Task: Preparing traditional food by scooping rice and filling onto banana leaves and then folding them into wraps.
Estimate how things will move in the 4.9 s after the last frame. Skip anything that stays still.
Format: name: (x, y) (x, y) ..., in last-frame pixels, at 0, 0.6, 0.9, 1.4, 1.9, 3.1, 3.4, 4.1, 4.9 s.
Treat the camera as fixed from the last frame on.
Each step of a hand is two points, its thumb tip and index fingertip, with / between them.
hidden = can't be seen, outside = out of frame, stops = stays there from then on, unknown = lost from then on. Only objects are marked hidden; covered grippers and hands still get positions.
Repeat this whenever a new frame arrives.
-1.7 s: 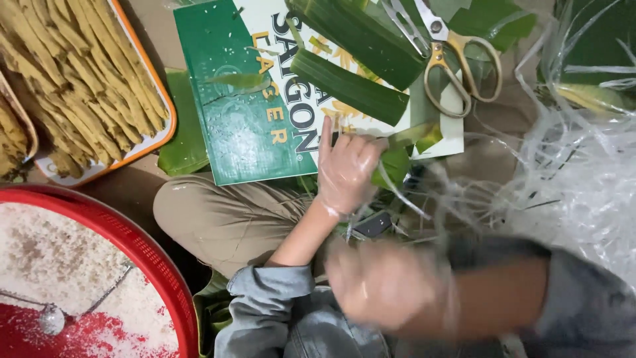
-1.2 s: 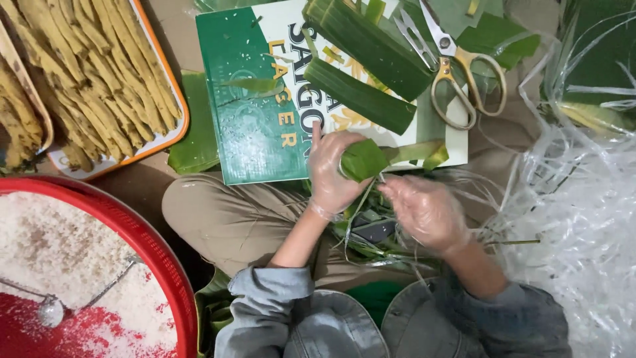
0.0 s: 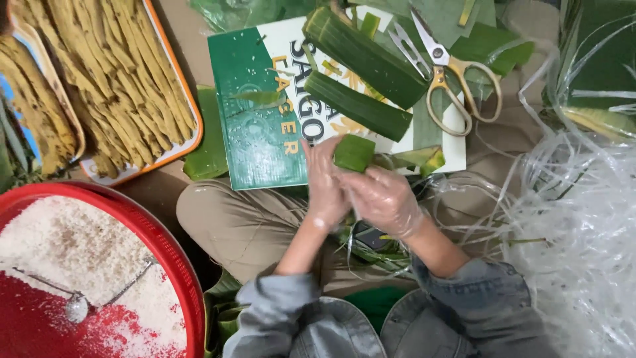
banana leaf wrapped roll: (353, 155) (355, 159) (350, 165) (353, 166) (348, 169) (350, 169) (349, 174) (326, 179) (323, 173)
clear plastic tying string: (352, 214) (362, 167) (356, 163) (356, 172) (351, 190) (357, 230) (355, 195) (338, 175) (348, 205)
left hand: (360, 165)/(340, 136) (361, 162)/(365, 147) (348, 168)/(348, 160) (355, 174)/(353, 169) (362, 198)/(358, 178) (340, 159)/(342, 164) (349, 164)/(341, 170) (341, 183)/(342, 169) (322, 177)/(318, 176)
right hand: (350, 178)/(336, 173) (361, 175)/(357, 172) (357, 164)/(362, 158) (354, 178)/(351, 177) (354, 178)/(348, 182) (348, 199)/(341, 201) (368, 194)/(355, 199) (333, 176)/(332, 176) (364, 180)/(358, 172)

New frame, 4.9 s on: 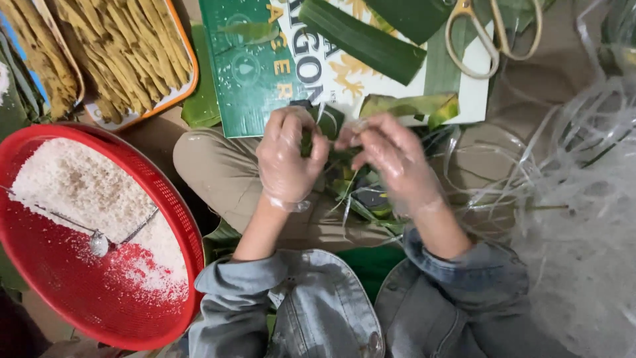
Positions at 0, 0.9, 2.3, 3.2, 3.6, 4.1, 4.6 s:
banana leaf wrapped roll: (318, 127) (316, 130) (297, 120) (297, 120) (297, 120) (297, 120) (339, 176)
clear plastic tying string: (346, 164) (332, 119) (330, 97) (239, 87) (248, 119) (285, 117) (331, 160)
small metal thread snips: outside outside outside (298, 94) (365, 62) (411, 50) (411, 50)
left hand: (317, 132)/(312, 130) (322, 138)/(321, 134) (265, 108)/(264, 101) (275, 90)/(274, 88) (286, 130)/(287, 125) (283, 149)/(280, 137) (337, 204)/(296, 150)
right hand: (363, 135)/(358, 126) (323, 135)/(332, 125) (423, 27)/(422, 21) (298, 98)/(304, 98) (341, 75)/(344, 60) (334, 146)/(338, 101) (368, 193)/(357, 188)

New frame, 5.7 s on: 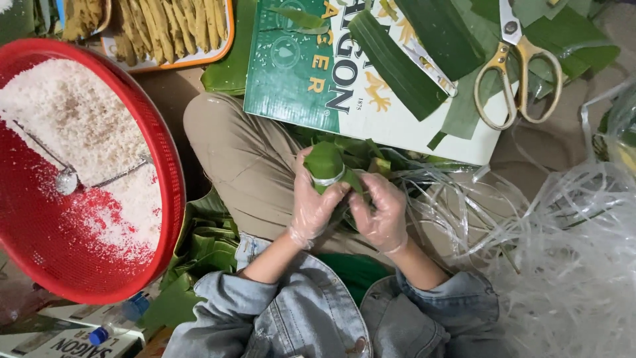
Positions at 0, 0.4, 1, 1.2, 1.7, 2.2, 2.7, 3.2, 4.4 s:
banana leaf wrapped roll: (327, 169) (335, 169) (325, 162) (326, 162) (300, 149) (330, 176) (288, 180) (238, 103) (293, 67)
clear plastic tying string: (328, 180) (330, 183) hidden hidden hidden (331, 180) (284, 180) hidden hidden
left hand: (344, 187)/(323, 149) (346, 183)/(333, 152) (336, 174)/(339, 153) (335, 173)/(338, 152) (309, 157)/(315, 141) (351, 199)/(316, 130) (293, 221)/(306, 191) (257, 137)/(256, 102) (315, 84)/(315, 68)
right hand: (346, 190)/(346, 178) (365, 176)/(361, 166) (348, 181)/(357, 173) (349, 183)/(352, 180) (391, 178)/(384, 174) (347, 199)/(355, 196) (334, 238)/(331, 237) (310, 182)/(331, 199) (341, 66)/(339, 21)

